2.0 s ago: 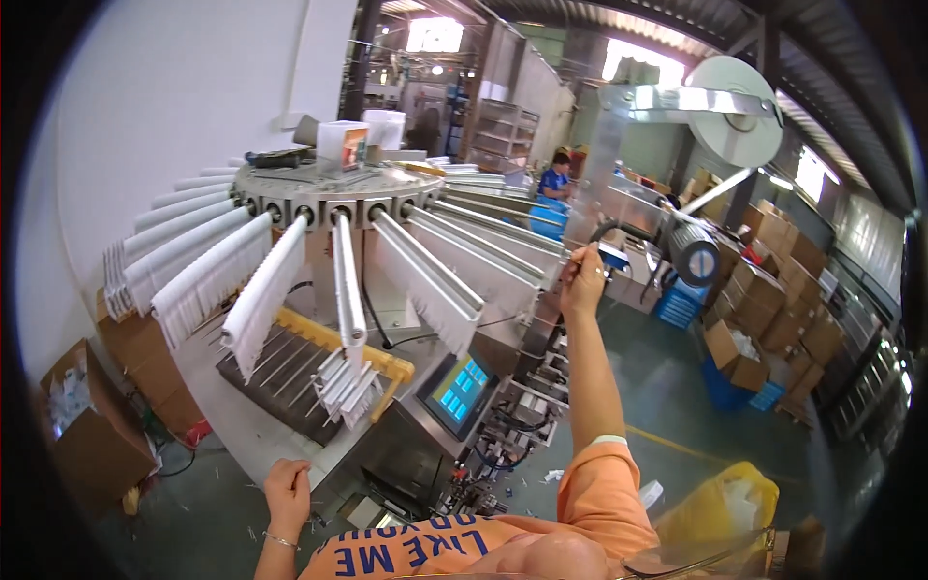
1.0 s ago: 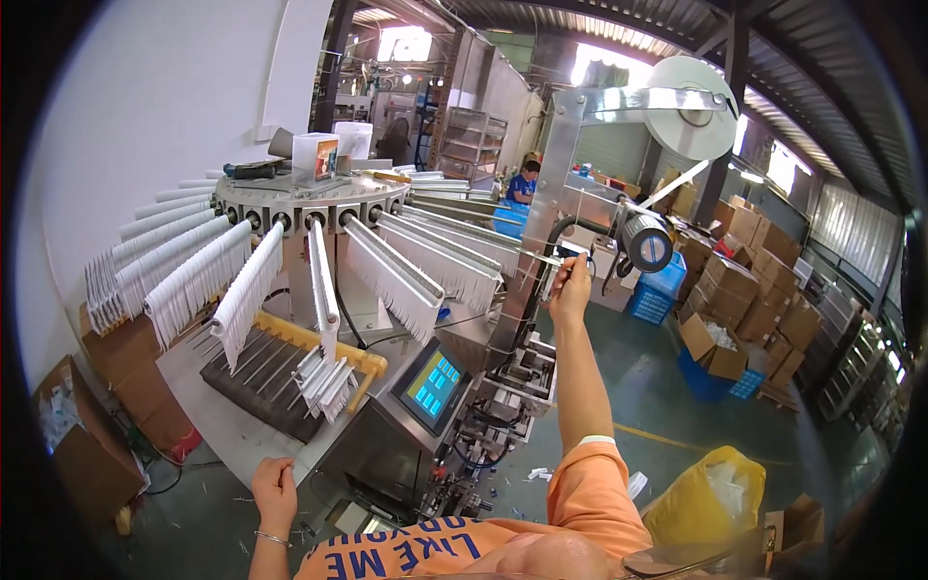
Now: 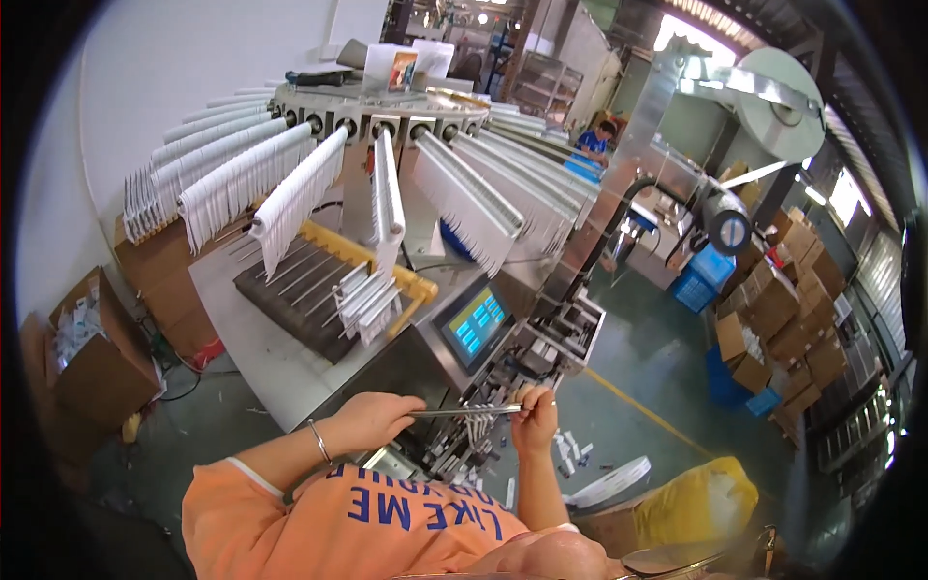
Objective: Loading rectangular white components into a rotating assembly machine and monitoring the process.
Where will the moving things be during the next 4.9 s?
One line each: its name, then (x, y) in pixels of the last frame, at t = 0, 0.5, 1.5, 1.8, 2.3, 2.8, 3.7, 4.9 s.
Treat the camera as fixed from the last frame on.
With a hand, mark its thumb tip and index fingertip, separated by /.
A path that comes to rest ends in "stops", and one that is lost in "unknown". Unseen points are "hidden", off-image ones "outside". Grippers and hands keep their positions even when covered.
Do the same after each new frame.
thin metal rod: (461, 412) (465, 382) (286, 332) (284, 388) (296, 364) (351, 363) (366, 526) (509, 579)
bunch of white rectangular strips: (367, 302) (367, 302) (407, 335) (300, 375) (314, 362) (327, 359) (331, 523) outside
left hand: (408, 424)/(422, 399) (414, 425)/(450, 405) (414, 307)/(412, 322) (356, 356)/(370, 363) (373, 337)/(396, 339) (381, 330)/(395, 289) (299, 448)/(292, 451) (479, 538)/(501, 533)
right hand: (555, 389)/(530, 406) (394, 475)/(402, 465) (257, 411)/(258, 395) (248, 466)/(246, 449) (259, 459)/(260, 444) (281, 449)/(285, 433) outside outside

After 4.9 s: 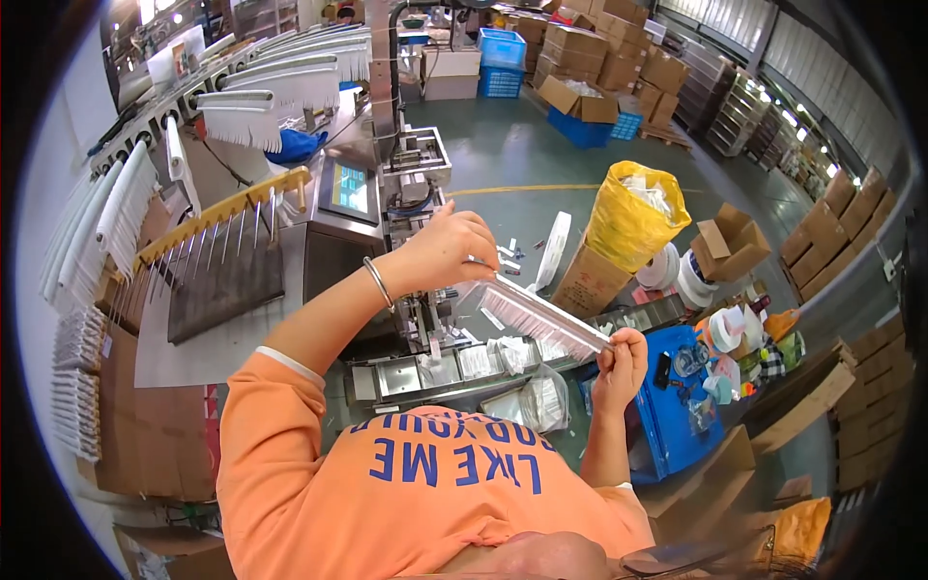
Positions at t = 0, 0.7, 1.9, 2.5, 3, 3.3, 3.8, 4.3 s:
thin metal rod: (542, 304) (538, 291) hidden (533, 321) (531, 312) (504, 306) (240, 367) (220, 286)
bunch of white rectangular strips: (536, 318) (531, 305) (540, 308) (533, 335) (527, 326) (499, 320) (246, 381) (224, 300)
left hand: (486, 278)/(494, 261) (463, 258)/(457, 256) (470, 294)/(473, 285) (490, 265)/(498, 247) (445, 248)/(448, 238) (398, 276)/(416, 272) (194, 395)/(197, 377) (182, 315)/(177, 296)

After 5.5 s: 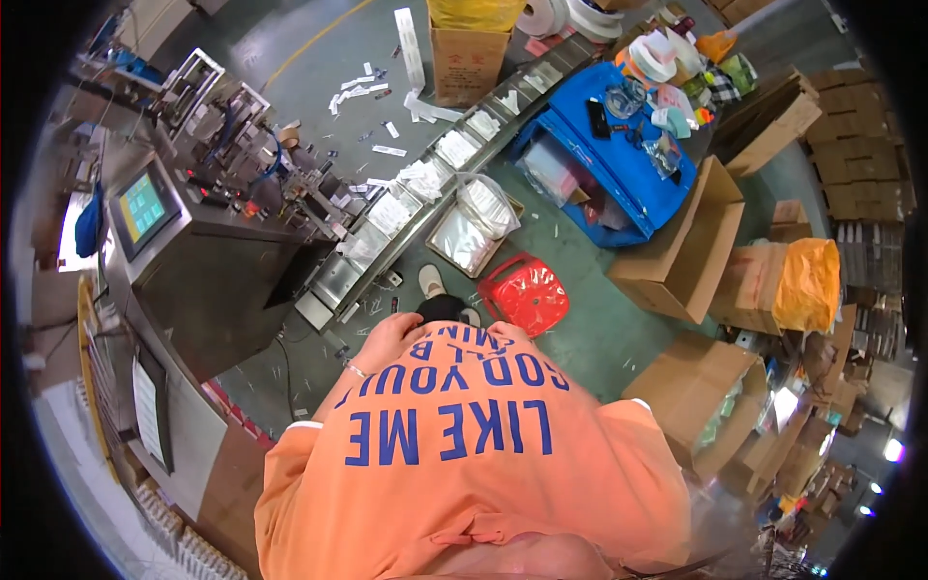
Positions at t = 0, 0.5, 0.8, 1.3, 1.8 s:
left hand: (421, 332)/(419, 322) (419, 305)/(425, 310) (446, 278)/(448, 283) (503, 199)/(502, 209) (519, 269)/(524, 279)
right hand: (491, 338)/(492, 333) (534, 275)/(533, 271) (543, 226)/(549, 225) (577, 188)/(582, 191) (546, 207)/(551, 210)

